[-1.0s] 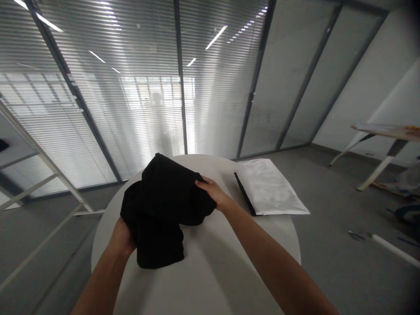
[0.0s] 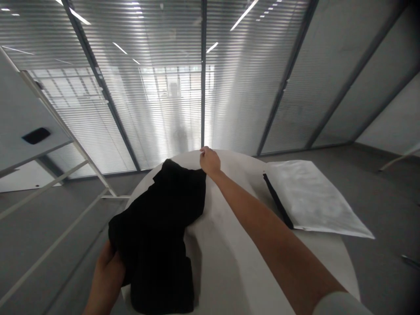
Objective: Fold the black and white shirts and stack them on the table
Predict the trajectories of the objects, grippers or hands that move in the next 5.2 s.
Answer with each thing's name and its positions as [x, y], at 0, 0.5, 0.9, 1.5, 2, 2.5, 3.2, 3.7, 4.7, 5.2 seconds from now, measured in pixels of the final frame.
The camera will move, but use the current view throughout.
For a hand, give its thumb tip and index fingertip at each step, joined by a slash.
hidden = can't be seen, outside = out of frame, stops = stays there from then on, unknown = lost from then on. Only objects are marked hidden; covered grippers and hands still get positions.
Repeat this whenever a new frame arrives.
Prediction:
plain black shirt: [161, 229] [158, 227] [172, 216] [182, 224] stops
white shirt: [311, 197] [311, 197] [311, 197] [311, 197] [326, 199] [326, 194] [304, 175] [221, 185] [194, 193] [178, 202]
left hand: [130, 242]/[128, 231] [119, 257]/[117, 236] [129, 243]/[143, 218] [199, 201]/[196, 191] [199, 201]/[196, 191] [199, 201]/[196, 192] [203, 195]/[206, 195] [191, 184]/[207, 181] unknown
right hand: [199, 158]/[196, 154] [187, 182]/[187, 178] [206, 156]/[203, 151] [264, 185]/[266, 178] [278, 191]/[287, 181] [297, 186]/[291, 179] [324, 168]/[322, 154] [240, 178]/[234, 169] [221, 220]/[211, 213] [201, 201]/[201, 202]

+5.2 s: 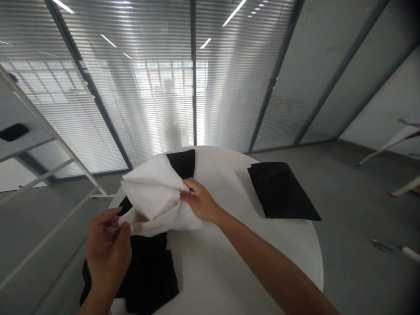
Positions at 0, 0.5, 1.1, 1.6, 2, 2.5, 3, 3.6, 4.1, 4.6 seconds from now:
white shirt: [154, 194] [136, 235] [144, 234] [148, 227] [151, 211] [161, 208] [161, 196] [167, 202] [171, 195] [155, 200]
right hand: [178, 193]/[179, 193] [148, 211]/[146, 208] [171, 179]/[166, 172] [166, 203]/[162, 201] [184, 170]/[179, 165] [182, 193]/[173, 188] [190, 146]/[190, 141] [199, 190]/[196, 183] [198, 190]/[195, 179] [198, 192]/[193, 187]

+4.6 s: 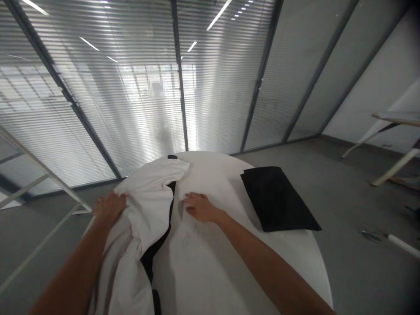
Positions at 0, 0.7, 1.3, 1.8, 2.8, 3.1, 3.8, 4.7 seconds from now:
white shirt: [138, 223] [106, 208] stops
black shirt with grey stripes: [278, 199] [278, 199] [268, 196] [252, 183] [202, 208] [199, 199] [126, 255] [118, 237]
left hand: [125, 193]/[119, 192] [168, 199]/[164, 187] [163, 197]/[158, 187] [169, 192]/[169, 185] [174, 188]/[174, 179] [174, 197]/[166, 175] [83, 276]/[77, 243] [145, 253]/[151, 243]
right hand: [187, 208]/[182, 202] [246, 188]/[254, 173] [265, 180]/[259, 170] [263, 170]/[246, 157] [203, 192]/[195, 182] [209, 173]/[204, 166] [155, 191]/[151, 182] [173, 152]/[170, 151]

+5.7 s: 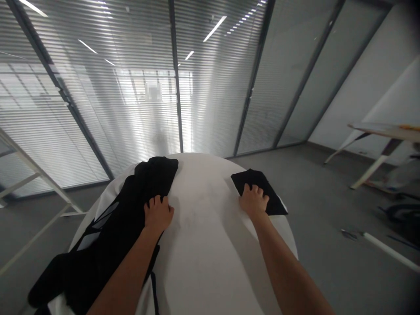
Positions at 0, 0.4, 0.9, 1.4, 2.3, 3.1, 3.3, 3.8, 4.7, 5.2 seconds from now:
black shirt with yellow and white print: [262, 190] [258, 183] [230, 176] [195, 206] [164, 213] [126, 229] [131, 221] [139, 211] [140, 205] [140, 205]
white shirt: hidden [257, 195] [257, 195] [257, 195] [257, 195] [257, 195] [257, 195] [257, 195] [263, 195] [225, 191]
left hand: [170, 205]/[167, 200] [170, 206]/[169, 201] [175, 201]/[176, 193] [173, 194]/[184, 195] [149, 208]/[151, 199] [101, 244]/[110, 244] [138, 237]/[141, 243] [147, 226]/[147, 226] [163, 194]/[163, 189] [172, 194]/[174, 187]
right hand: [243, 195]/[247, 186] [254, 184]/[254, 178] [243, 177]/[241, 171] [209, 194]/[206, 189] [190, 212]/[185, 202] [147, 221]/[145, 205] [150, 208]/[148, 209] [186, 186]/[185, 190] [236, 189]/[242, 184] [232, 179]/[229, 179]

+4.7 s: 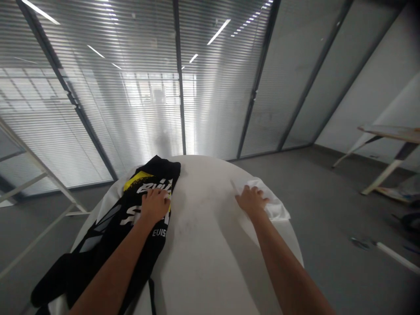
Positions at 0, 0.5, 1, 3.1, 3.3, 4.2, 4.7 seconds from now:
white shirt: [266, 200] [227, 196] [198, 217] [130, 228] [130, 231] [122, 246] [122, 246]
left hand: [164, 197]/[164, 192] [172, 198]/[175, 190] [184, 208]/[186, 209] [147, 229]/[151, 228] [149, 228]/[152, 225] [210, 249]/[206, 223] unknown
right hand: [238, 193]/[245, 188] [234, 183]/[231, 183] [218, 193]/[217, 188] [174, 171]/[176, 165] [181, 193]/[177, 192] [225, 247]/[224, 222] [225, 246]/[224, 222]

